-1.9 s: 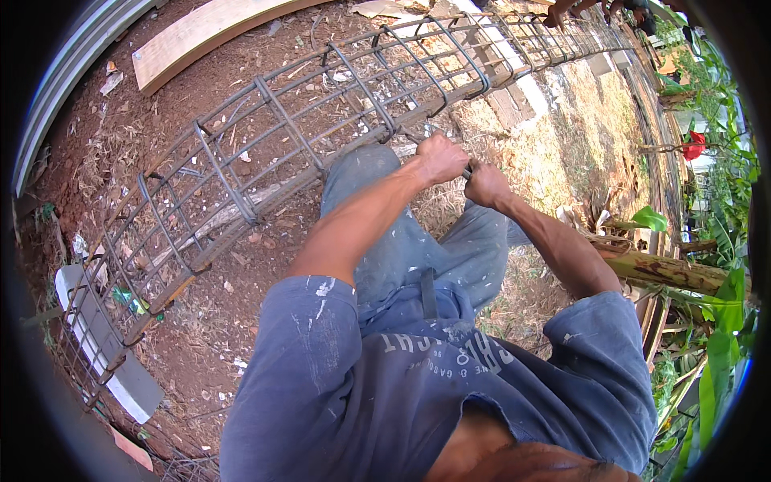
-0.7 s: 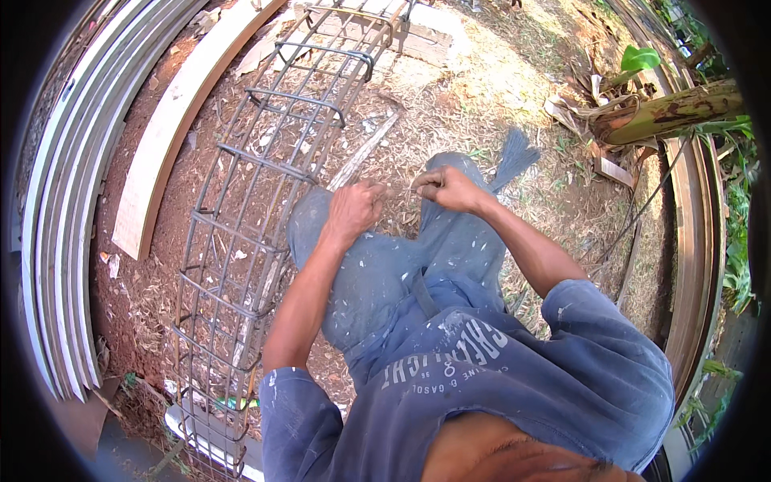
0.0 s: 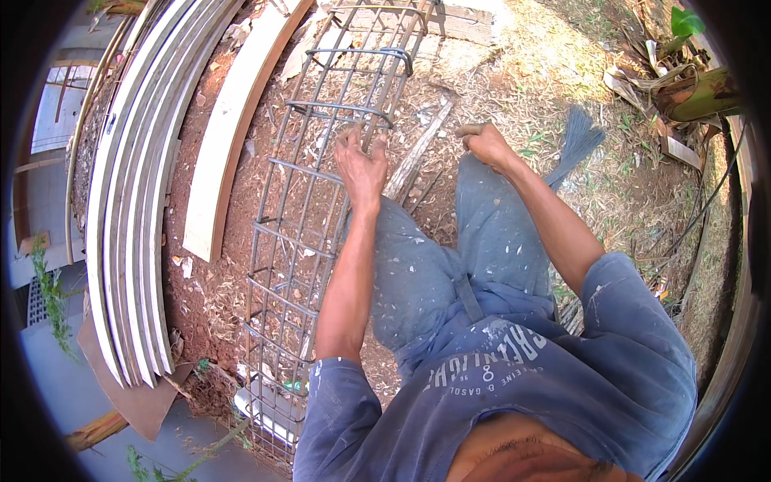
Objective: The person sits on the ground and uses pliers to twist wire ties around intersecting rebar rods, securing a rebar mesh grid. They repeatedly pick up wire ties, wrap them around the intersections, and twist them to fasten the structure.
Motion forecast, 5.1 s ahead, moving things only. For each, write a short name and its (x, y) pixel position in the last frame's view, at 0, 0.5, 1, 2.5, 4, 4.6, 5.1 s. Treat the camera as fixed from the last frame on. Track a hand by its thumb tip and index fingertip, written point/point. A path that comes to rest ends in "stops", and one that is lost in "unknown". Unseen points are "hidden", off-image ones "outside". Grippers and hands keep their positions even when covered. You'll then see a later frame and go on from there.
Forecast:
bundle of tie wire: (573, 147) (564, 165) (565, 117) outside stops
thin wire tie: hidden hidden hidden (379, 117) (374, 134) (381, 124) (385, 124)
left hand: (387, 141)/(362, 124) (382, 149)/(359, 142) (380, 156)/(362, 146) (360, 129)/(342, 126) (361, 126)/(357, 128) (370, 119)/(361, 115) (375, 117)/(378, 122)
right hand: (467, 143)/(454, 137) (552, 159)/(563, 176) (561, 107)/(563, 117) (410, 121)/(400, 115) (384, 133)/(385, 123) (381, 127)/(387, 124) (384, 121)/(394, 120)

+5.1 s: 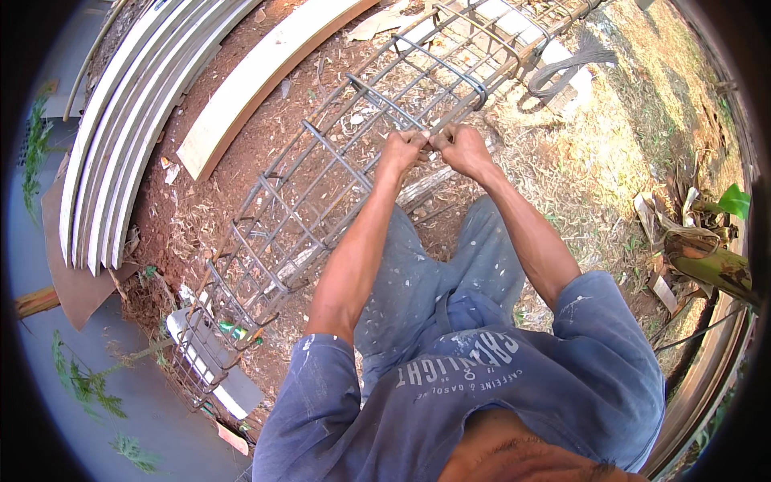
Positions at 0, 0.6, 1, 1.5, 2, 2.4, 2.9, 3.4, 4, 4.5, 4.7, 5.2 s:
metal pliers: (436, 213) (436, 213) (425, 213) (450, 198) (491, 130) (491, 127) (515, 122) (490, 67) (544, 114) (535, 76) (548, 84) (556, 226)
thin wire tie: (430, 143) (445, 144) (437, 137) (436, 139) (453, 131) (453, 136) hidden hidden hidden hidden hidden hidden
left hand: (425, 134)/(425, 138) (434, 131)/(429, 133) (436, 135)/(432, 139) (430, 144)/(425, 131) (461, 146)/(466, 138) (464, 142)/(472, 135) (496, 133)/(484, 106) (477, 98)/(462, 79) (510, 124)/(500, 98) (505, 97)/(496, 84) (512, 105)/(505, 94) (510, 231)/(517, 207)
right hand: (431, 142)/(439, 143) (456, 154)/(459, 154) (437, 217)/(430, 205) (460, 205)/(470, 198) (518, 152)/(489, 124) (519, 127)/(473, 117) (509, 138)/(496, 115) (485, 58)/(479, 53) (516, 134)/(535, 129) (525, 77)/(506, 57) (544, 84)/(535, 74) (527, 242)/(538, 260)

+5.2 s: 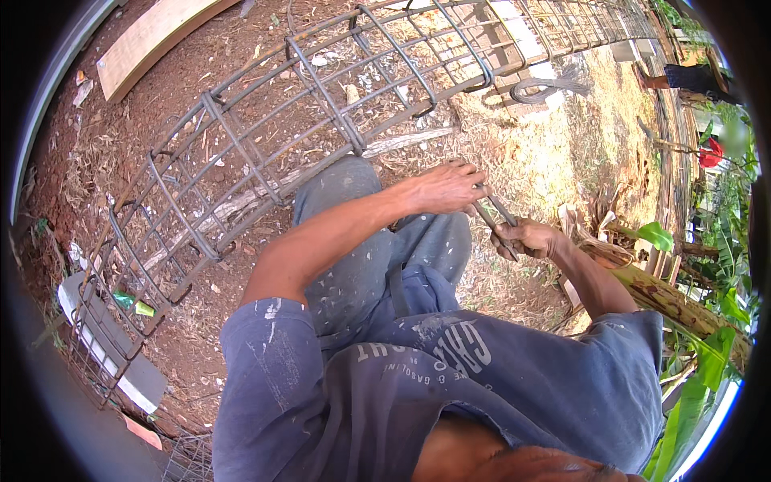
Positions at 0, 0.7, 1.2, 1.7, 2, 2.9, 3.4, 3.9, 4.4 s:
metal pliers: (493, 216) (463, 229) (488, 215) stops
thin wire tie: hidden (489, 193) (459, 64) (470, 71) (466, 82) (449, 78) (472, 87) (478, 92) (477, 80)
left hand: (472, 214)/(483, 194) (484, 188)/(483, 183) (461, 44)/(441, 33) (485, 43)/(477, 54) (447, 99)/(458, 92) (438, 77)/(432, 76) (470, 86)/(463, 80) (477, 82)/(473, 78) (475, 76)/(468, 72)
right hand: (495, 228)/(498, 246) (501, 204)/(493, 196) (463, 90)/(456, 80) (463, 85)/(457, 79) (464, 88)/(460, 84) (461, 88)/(461, 88) (478, 94)/(469, 91) (479, 100)/(475, 97) (490, 77)/(486, 77)

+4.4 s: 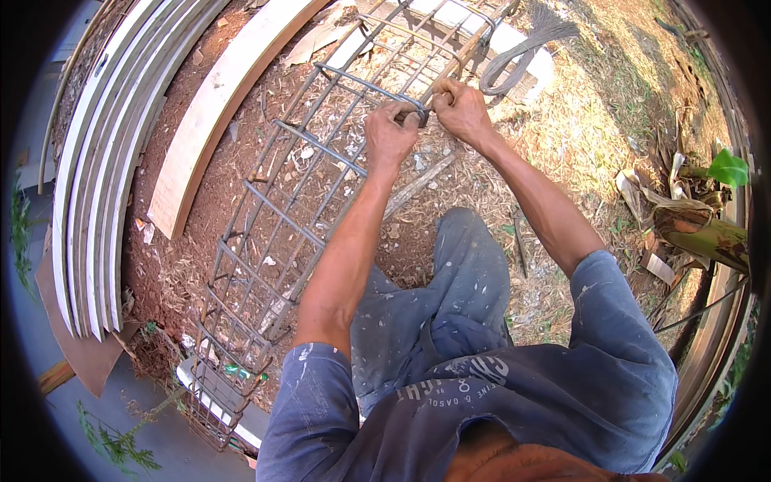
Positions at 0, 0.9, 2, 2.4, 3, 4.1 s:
metal pliers: (519, 245) (524, 238) (447, 118) (448, 129) (465, 123) (484, 140)
left hand: (416, 109)/(411, 107) (404, 97)/(404, 109) (428, 95)/(427, 107) (425, 95)/(423, 109) (418, 91)/(414, 115) (411, 95)/(407, 120)
right hand: (439, 96)/(436, 98) (514, 250)/(531, 206) (496, 107)/(458, 88) (478, 120)/(484, 119) (489, 128)/(510, 130) (501, 167)/(503, 156)

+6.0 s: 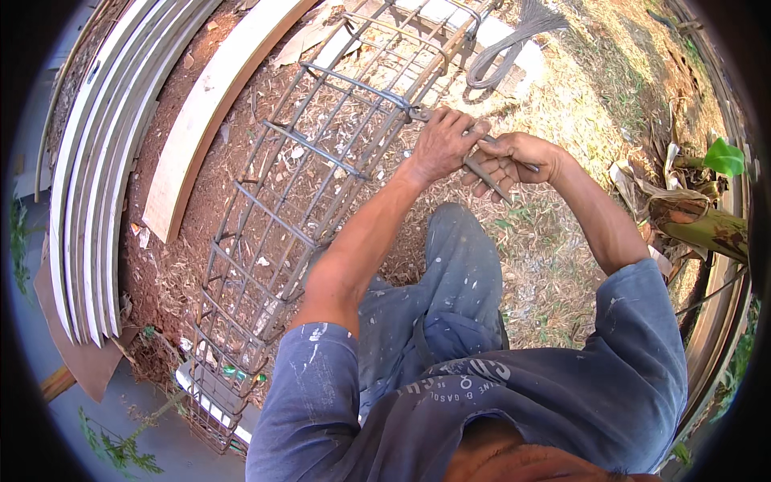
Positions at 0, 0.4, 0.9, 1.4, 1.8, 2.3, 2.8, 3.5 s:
metal pliers: (479, 154) (479, 154) (481, 153) (493, 142) (542, 286) (634, 234) stops
bundle of tie wire: (511, 46) (511, 46) (511, 46) (511, 46) (511, 46) (511, 46) (511, 46) (498, 28)
left hand: (473, 148)/(485, 129) (464, 154)/(463, 146) (474, 142)/(475, 135) (478, 144)/(474, 143) (387, 158)/(367, 132) (374, 155)/(371, 124) (359, 165)/(356, 123) (372, 192)/(369, 156)
right hand: (481, 141)/(469, 166) (471, 167)/(481, 148) (469, 167)/(481, 154) (507, 155)/(501, 148) (550, 285)/(536, 274) (532, 250)/(529, 249) (502, 253)/(502, 250) (497, 84)/(491, 83)

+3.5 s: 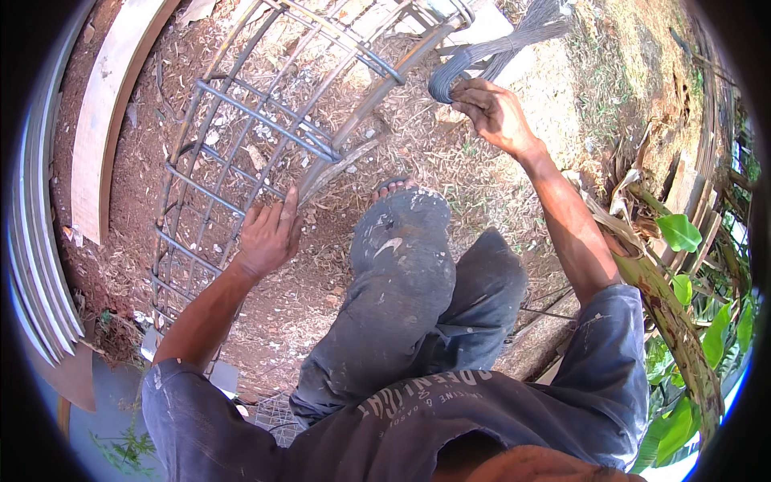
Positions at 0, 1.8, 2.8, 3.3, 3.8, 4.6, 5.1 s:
bundle of tie wire: (496, 51) (504, 46) (550, 24) (627, 97) (570, 21) (574, 9) (574, 9)
left hand: (297, 219)/(292, 186) (504, 83)/(475, 62) (563, 51)/(554, 46) (629, 117)/(628, 109) (622, 74)/(610, 38) (584, 35)/outside outside
right hand: (463, 101)/(456, 96) (534, 104)/(535, 110) (643, 326)/(633, 324) (628, 321)/(615, 323) (639, 344)/(632, 335) (527, 259)/(529, 256) (534, 196)/(532, 192)

